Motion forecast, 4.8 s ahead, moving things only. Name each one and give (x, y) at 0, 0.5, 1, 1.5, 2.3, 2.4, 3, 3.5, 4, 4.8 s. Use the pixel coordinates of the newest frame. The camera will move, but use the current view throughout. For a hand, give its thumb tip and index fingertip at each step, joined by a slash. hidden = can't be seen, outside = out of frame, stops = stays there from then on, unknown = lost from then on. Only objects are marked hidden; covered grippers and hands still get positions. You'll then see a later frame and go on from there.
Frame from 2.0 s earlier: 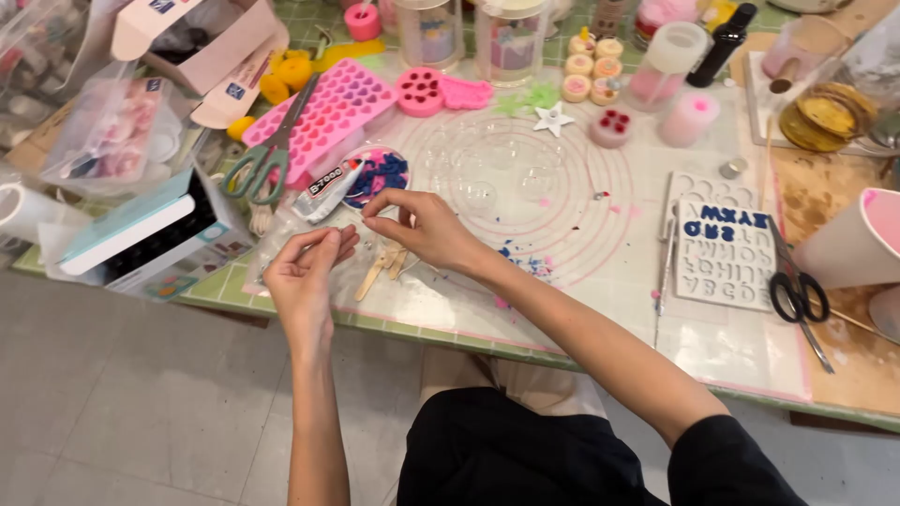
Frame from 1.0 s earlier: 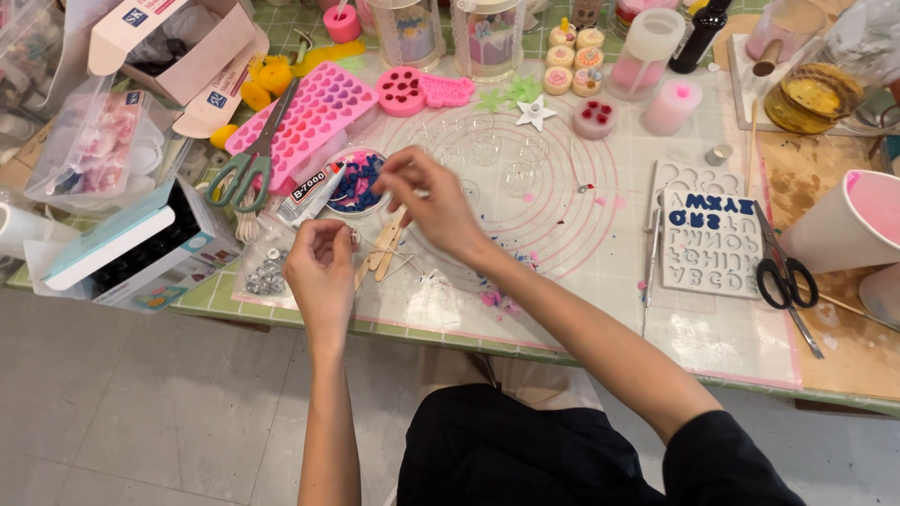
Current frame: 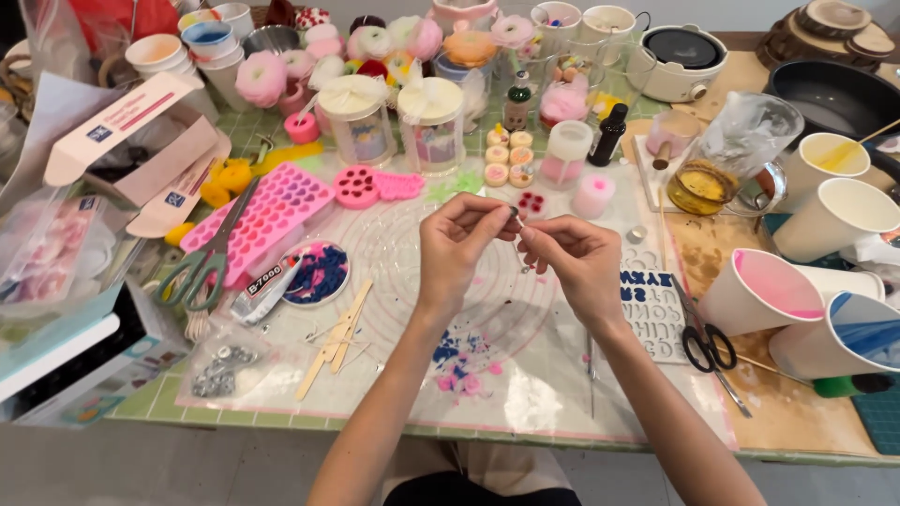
white candle wick: (525, 228) (531, 239) (529, 277) (526, 278) (511, 245) (515, 250) (524, 247) (571, 222) (648, 186) hidden
small metal wick tab: (513, 211) (524, 220) (505, 243) hidden hidden hidden hidden hidden hidden hidden
glass pitcher of melted wax: (727, 157) (727, 157) (727, 157) (727, 157) (727, 157) (727, 157) (727, 157) (727, 157) (734, 154) (697, 166)
left hand: (500, 212)/(503, 209) (514, 228)/(517, 222) (505, 256)/(510, 237) (511, 259)/(517, 240) (498, 233)/(505, 225) (507, 248)/(512, 241) (508, 246)/(507, 241) (550, 218)/(548, 214) (638, 184)/(635, 184) (687, 146)/(688, 148)
right hand: (529, 236)/(524, 231) (533, 233)/(530, 238) (521, 252)/(518, 256) (521, 253)/(505, 252) (526, 250)/(518, 253) (526, 251)/(519, 256) (651, 202)/(645, 185) (781, 158)/(765, 174) (760, 163)/(766, 188) (729, 193)/(743, 206)

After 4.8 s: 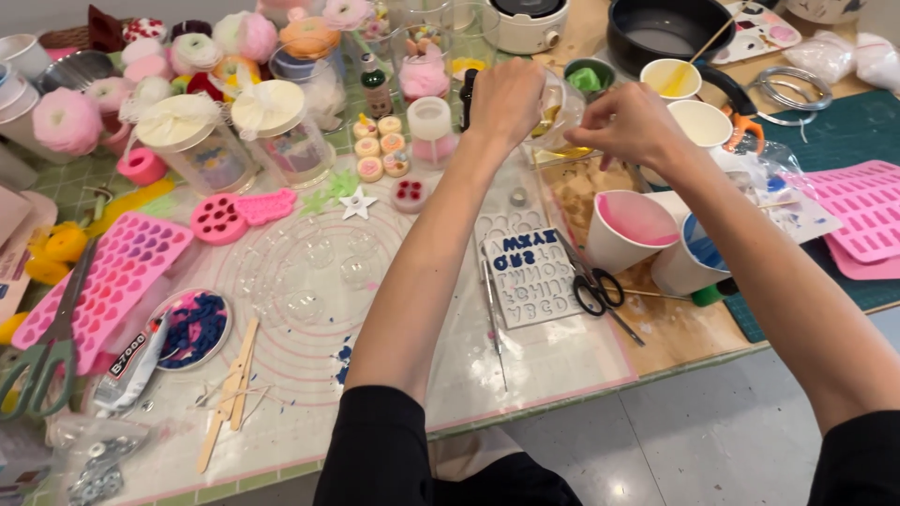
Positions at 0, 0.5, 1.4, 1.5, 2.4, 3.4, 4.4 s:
white candle wick: hidden hidden (520, 59) (536, 50) hidden (425, 153) (390, 206)
glass pitcher of melted wax: (554, 110) (555, 109) (587, 90) (576, 91) (544, 109) (583, 92) (583, 92)
left hand: (527, 95)/(529, 96) (524, 96)/(529, 96) (513, 60)/(512, 66) (521, 44)/(514, 45) (519, 109)/(518, 112) (411, 152)/(416, 159) (369, 203)/(381, 205)
right hand: (570, 135)/(587, 144) (577, 129)/(590, 141) (594, 103)/(610, 126) (587, 110)/(603, 131) (566, 143)/(588, 151) (524, 148)/(521, 131) (407, 219)/(407, 202)

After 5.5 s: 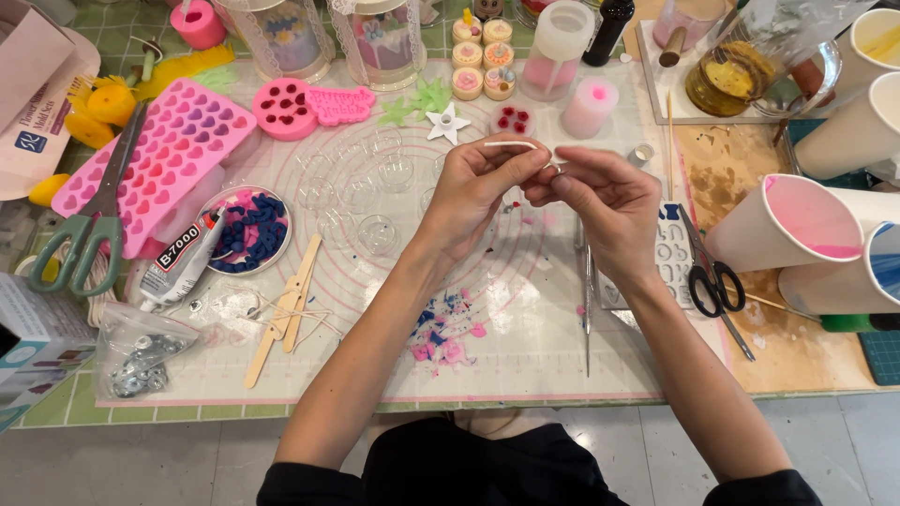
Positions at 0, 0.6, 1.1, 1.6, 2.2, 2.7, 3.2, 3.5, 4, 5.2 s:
white candle wick: (517, 143) (517, 147) (518, 151) (519, 150) (520, 153) (523, 159) (535, 153) (542, 134) (533, 130) (533, 152)
left hand: (532, 157)/(543, 150) (535, 164)/(546, 167) (534, 164)/(551, 168) (532, 162)/(549, 164) (537, 172)/(548, 167) (540, 175)/(548, 167) (542, 174)/(547, 170) (544, 173)/(548, 169) (535, 168)/(538, 166) (546, 173)/(548, 177)
right hand: (565, 183)/(558, 155) (564, 187)/(571, 167) (559, 189)/(550, 168) (560, 185)/(552, 161) (559, 182)/(551, 157) (562, 176)/(560, 166) (566, 170)/(562, 170) (568, 166)/(562, 167) (564, 169)/(553, 162) (574, 172)/(562, 163)

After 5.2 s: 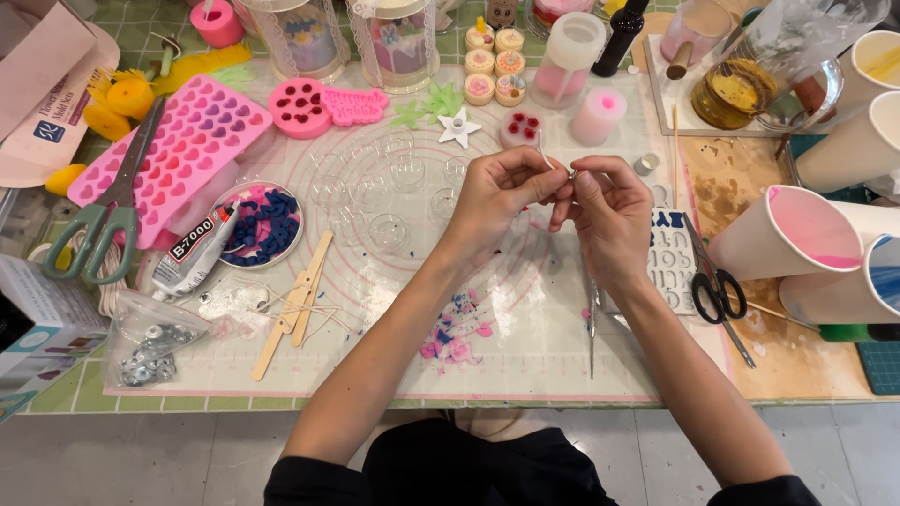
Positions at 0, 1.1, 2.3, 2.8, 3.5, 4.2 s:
white candle wick: (544, 155) (556, 140) (552, 130) (547, 138) (538, 168) (548, 160)
small metal wick tab: (571, 173) (566, 169) (553, 172) (549, 173) (567, 185) (572, 186)
left hand: (557, 176)/(558, 179) (552, 169)/(553, 170) (547, 176)/(541, 175) (541, 176)/(538, 173) (542, 174)/(544, 173) (547, 169)/(549, 141)
right hand: (583, 176)/(572, 166) (573, 173)/(569, 171) (568, 174)/(556, 175) (563, 176)/(554, 170) (570, 189)/(561, 186) (581, 183)/(574, 184)

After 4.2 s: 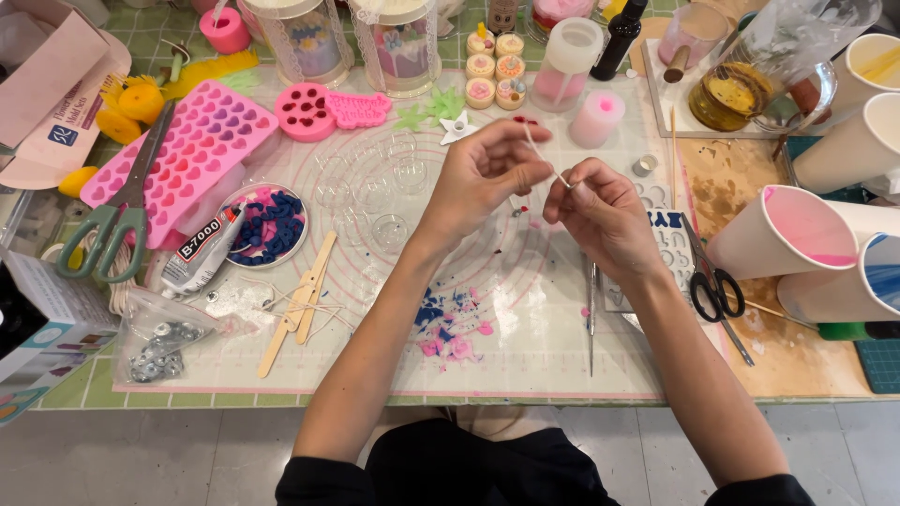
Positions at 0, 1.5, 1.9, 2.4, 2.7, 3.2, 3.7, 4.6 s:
small metal wick tab: (571, 187) (491, 204) stops
left hand: (545, 169)/(547, 142) (499, 211)/(498, 209) (179, 269)/(167, 264) (204, 328)/(201, 318) (243, 303)/(255, 296) (232, 274)/(228, 272) (233, 311)/(232, 305) (171, 313)/(172, 311)
right hand: (578, 183)/(572, 184) (572, 184)/(572, 189) (559, 182)/(563, 199) (438, 239)/(470, 243) (319, 294)/(328, 281) (260, 260)/(258, 231) (291, 286)/(295, 280) (260, 306)/(256, 300)

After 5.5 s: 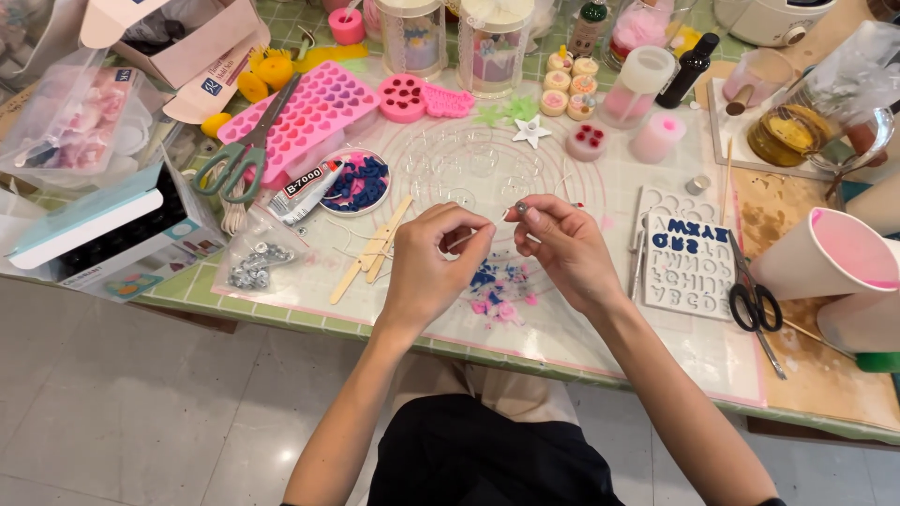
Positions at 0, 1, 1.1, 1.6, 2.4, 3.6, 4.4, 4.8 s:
white candle wick: (470, 235) (486, 229) (490, 229) (494, 226) (492, 228) (496, 223) (498, 226) (504, 235)
small metal wick tab: (520, 208) (525, 223) (523, 222) (524, 221) (520, 226) (523, 228) (524, 226) (526, 234)
left hand: (488, 231)/(484, 231) (501, 229)/(501, 228) (505, 233)/(500, 229) (511, 230)/(510, 222) (510, 233)/(507, 226) (515, 229)/(512, 225) (513, 232)/(515, 226) (515, 241)/(520, 231)
right hand: (534, 214)/(520, 210) (536, 231)/(527, 224) (536, 230)/(526, 221) (534, 229)/(530, 216) (529, 236)/(517, 215) (528, 239)/(519, 214) (529, 243)/(529, 221) (537, 240)/(529, 228)

